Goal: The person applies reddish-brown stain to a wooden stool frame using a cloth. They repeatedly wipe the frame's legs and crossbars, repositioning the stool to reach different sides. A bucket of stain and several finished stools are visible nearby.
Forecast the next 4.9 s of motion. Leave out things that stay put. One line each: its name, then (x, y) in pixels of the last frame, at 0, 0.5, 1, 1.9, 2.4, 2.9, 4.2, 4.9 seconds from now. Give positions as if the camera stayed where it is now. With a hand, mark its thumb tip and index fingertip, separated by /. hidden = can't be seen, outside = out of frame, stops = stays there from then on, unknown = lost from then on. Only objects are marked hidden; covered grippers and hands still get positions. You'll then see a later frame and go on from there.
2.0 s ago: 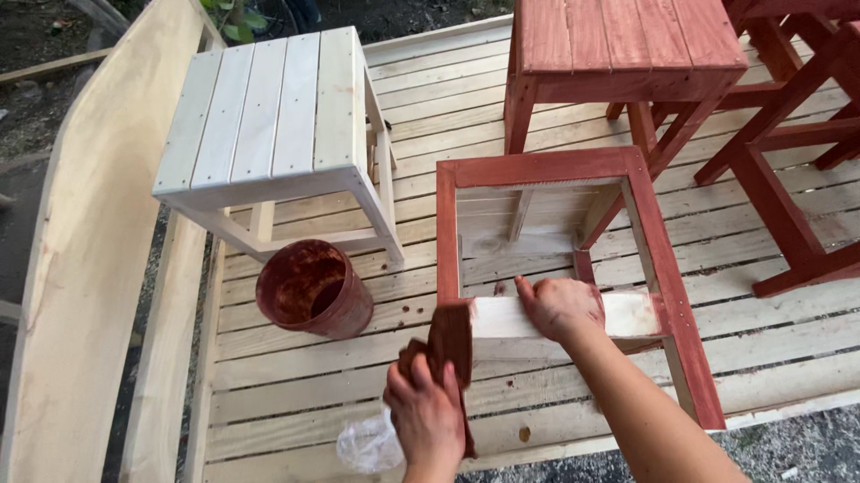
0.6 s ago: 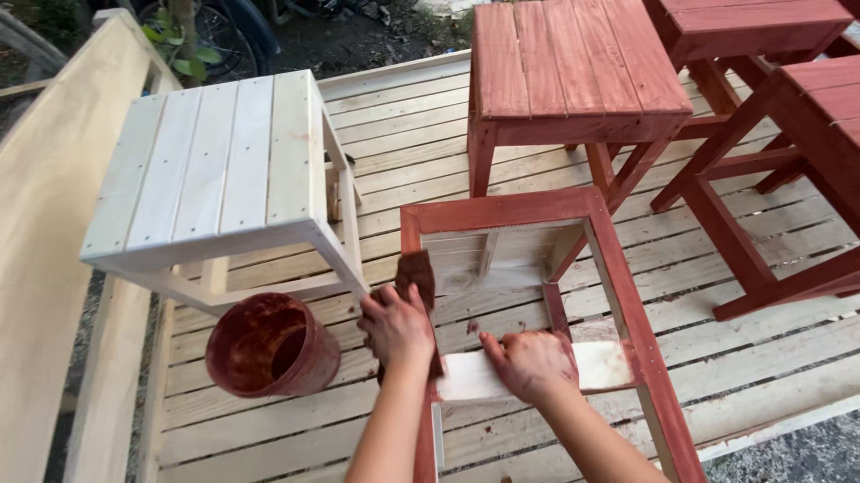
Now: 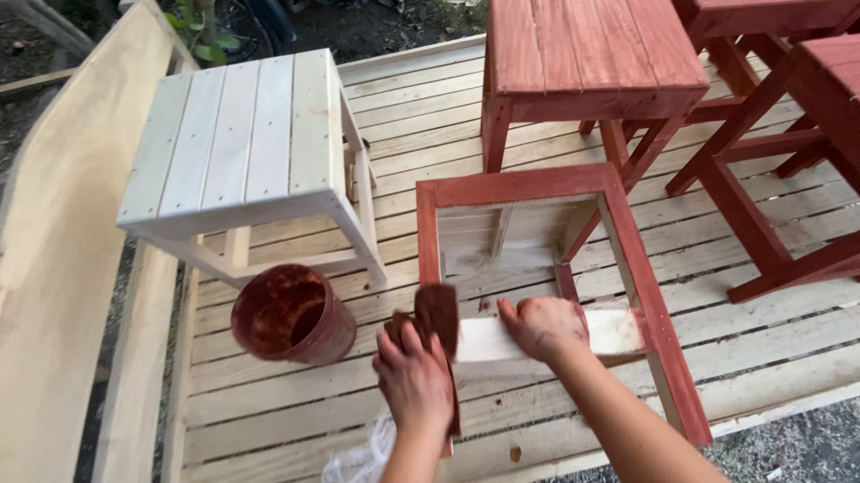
stain-soaked brown cloth: (430, 330) (422, 369) (432, 339) (435, 416) (424, 300) (422, 205) (445, 424) (591, 310)
left hand: (437, 340)/(406, 325) (447, 368)/(438, 335) (445, 338)/(426, 322) (448, 424)/(427, 400) (438, 282)/(416, 284) (429, 186)/(405, 193) (452, 418)/(425, 405) (403, 306)/(419, 300)
right hand: (499, 302)/(522, 328) (499, 303)/(517, 327) (502, 315)/(521, 339) (504, 299)/(519, 318) (504, 312)/(516, 331) (511, 327)/(533, 354) (508, 351)/(511, 333) (594, 314)/(611, 281)

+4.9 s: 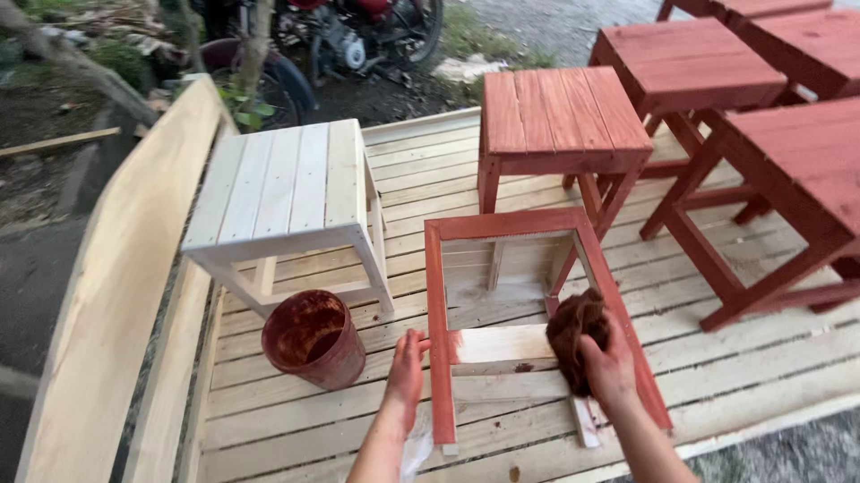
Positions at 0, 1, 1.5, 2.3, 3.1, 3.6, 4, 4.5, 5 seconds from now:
stain-soaked brown cloth: (574, 335) (620, 333) (578, 341) (616, 345) (651, 351) (553, 368) (539, 371) (636, 343) (579, 336)
partly stained wooden stool: (521, 319) (528, 338) (527, 343) stops
left hand: (412, 329)/(424, 327) (424, 326)/(459, 339) (426, 327)/(454, 343) (423, 327)/(455, 344) (457, 340)/(461, 311) (457, 364)/(459, 370) (458, 366)/(466, 371) (457, 363)/(474, 366) (452, 363)/(473, 365)
right hand: (576, 338)/(589, 311) (601, 337)/(636, 328) (569, 344)/(579, 332) (621, 366)/(627, 341) (623, 371)/(663, 362) (555, 394)/(569, 367) (529, 398)/(545, 373) (622, 362)/(660, 351) (587, 356)/(601, 326)

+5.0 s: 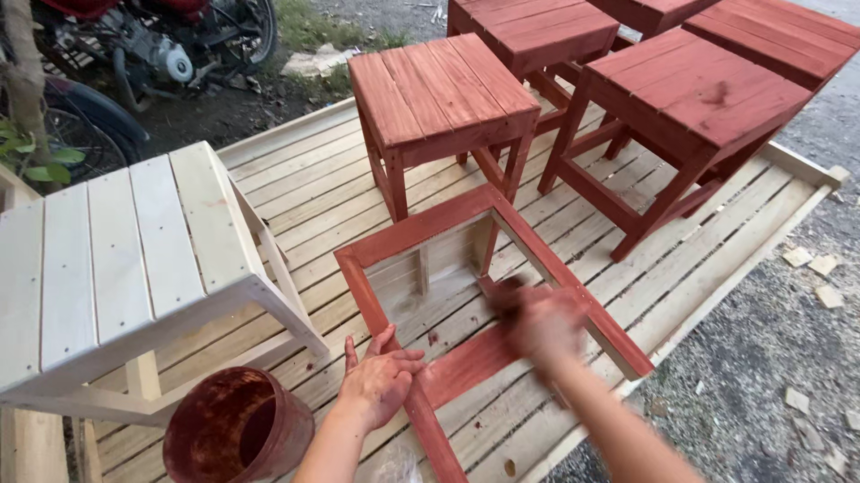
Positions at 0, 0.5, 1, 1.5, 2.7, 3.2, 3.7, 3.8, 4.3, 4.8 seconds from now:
stain-soaked brown cloth: (512, 303) (444, 360) (555, 286) (567, 271) (486, 311) (425, 366) (558, 287) (501, 317) (517, 299) (589, 311)
left hand: (401, 378)/(423, 370) (403, 378)/(424, 370) (403, 384)/(420, 380) (402, 381)/(421, 379) (397, 362)/(403, 318) (393, 370)/(402, 323) (392, 375)/(401, 324) (392, 373)/(399, 321) (384, 379)/(396, 328) (384, 375)/(394, 324)
right hand: (525, 320)/(529, 287) (465, 385)/(467, 351) (543, 313)/(567, 284) (566, 291)/(590, 268) (500, 332)/(493, 310) (425, 402)/(436, 372) (541, 312)/(568, 286) (510, 335)/(510, 307) (524, 321)/(533, 293) (586, 325)/(607, 297)

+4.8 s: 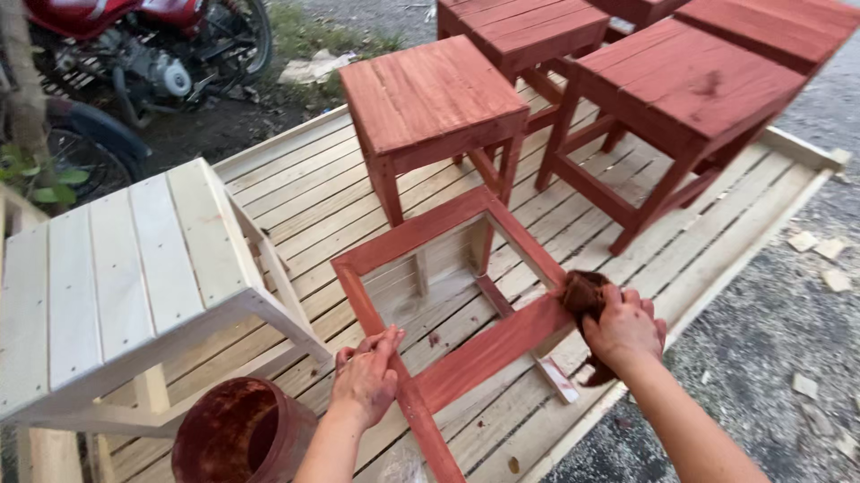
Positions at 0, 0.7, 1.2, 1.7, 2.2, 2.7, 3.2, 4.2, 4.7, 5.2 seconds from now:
stain-soaked brown cloth: (587, 306) (595, 312) (475, 285) (457, 297) (440, 299) (432, 292) (403, 308) (397, 315) (390, 313) (406, 345)
partly stained wooden stool: (468, 330) (461, 304) (461, 304) (461, 304) (461, 304) (461, 304) (468, 316) (468, 312) stops
left hand: (385, 378)/(393, 328) (515, 310)/(504, 284) (446, 257)/(444, 258) (435, 247)/(439, 250) (446, 230)/(452, 243) (381, 217)/(387, 224) (323, 296)/(366, 313) (322, 287)/(379, 315) (314, 294)/(376, 308) (309, 290)/(378, 311)
right hand: (584, 321)/(605, 291) (630, 293)/(612, 280) (499, 220)/(476, 225) (449, 256)/(453, 246) (465, 243)/(437, 247) (430, 272)/(411, 296) (417, 275)/(377, 304) (382, 295)/(366, 320) (360, 349)/(385, 336) (373, 364)/(393, 336)

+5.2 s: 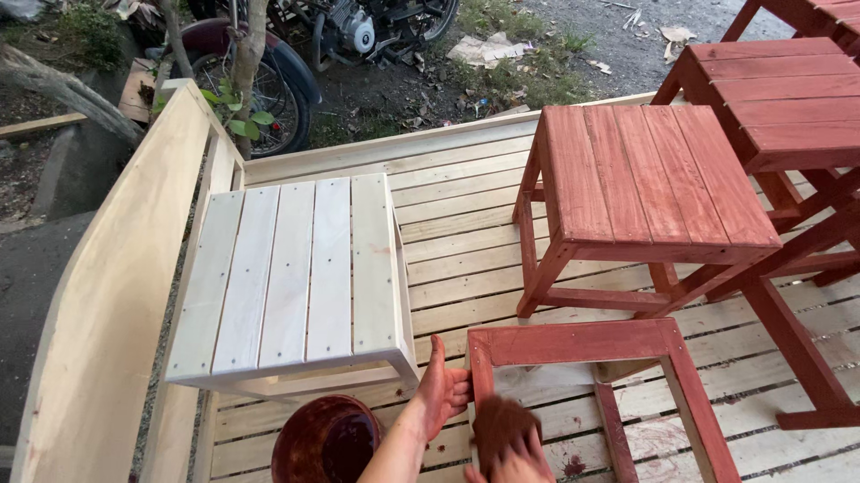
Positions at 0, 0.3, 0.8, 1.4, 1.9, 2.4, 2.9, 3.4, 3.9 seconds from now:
stain-soaked brown cloth: (504, 428) (498, 366) (501, 421) (502, 372) (503, 349) (491, 425) (539, 441) (474, 431) (490, 415)
left hand: (434, 336)/(487, 377) (429, 332)/(481, 372) (425, 326)/(457, 350) (429, 324)/(465, 356) (417, 320)/(462, 351) (423, 324)/(457, 341) (438, 336)/(460, 352) (433, 344)/(462, 373) (439, 346)/(489, 389)
right hand: (465, 435)/(491, 406) (446, 403)/(476, 369) (480, 449)/(488, 431) (462, 416)/(484, 385) (451, 361)/(480, 338) (464, 466)/(472, 427) outside/(531, 446) (471, 389)/(437, 386) (472, 402)/(469, 394)

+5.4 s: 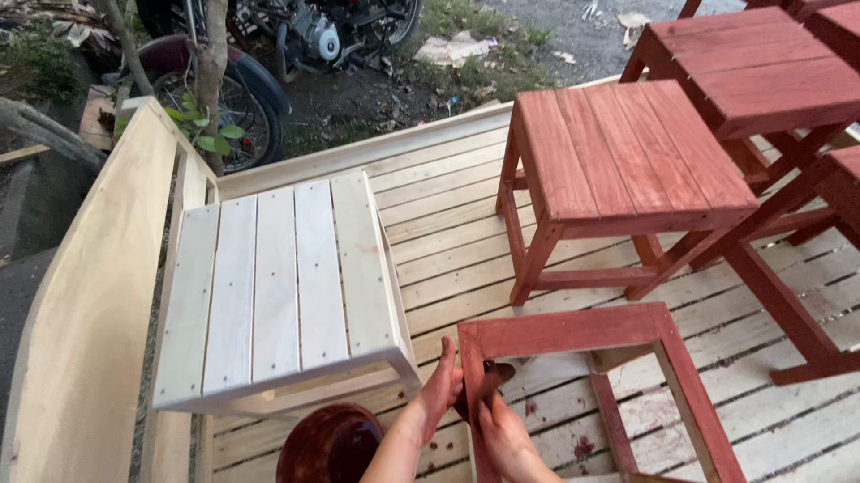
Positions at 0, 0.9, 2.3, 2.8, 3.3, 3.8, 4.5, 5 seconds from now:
stain-soaked brown cloth: (486, 389) (503, 406) (493, 442) (493, 449) (508, 425) (486, 456) (495, 418) (488, 411)
partly stained wooden stool: (586, 416) (584, 414) (568, 407) (573, 414) stops
left hand: (444, 337)/(494, 374) (447, 334)/(486, 363) (415, 394)/(434, 408) (414, 388)/(438, 402) (416, 388)/(439, 399) (421, 391)/(439, 404) (433, 385)/(473, 405) (436, 389)/(470, 404)
right hand: (471, 389)/(468, 377) (476, 355)/(454, 374) (447, 457)/(464, 470) (464, 470)/(481, 470) (473, 409)/(460, 445) (467, 411)/(462, 433) (468, 425)/(476, 429) (460, 344)/(455, 367)

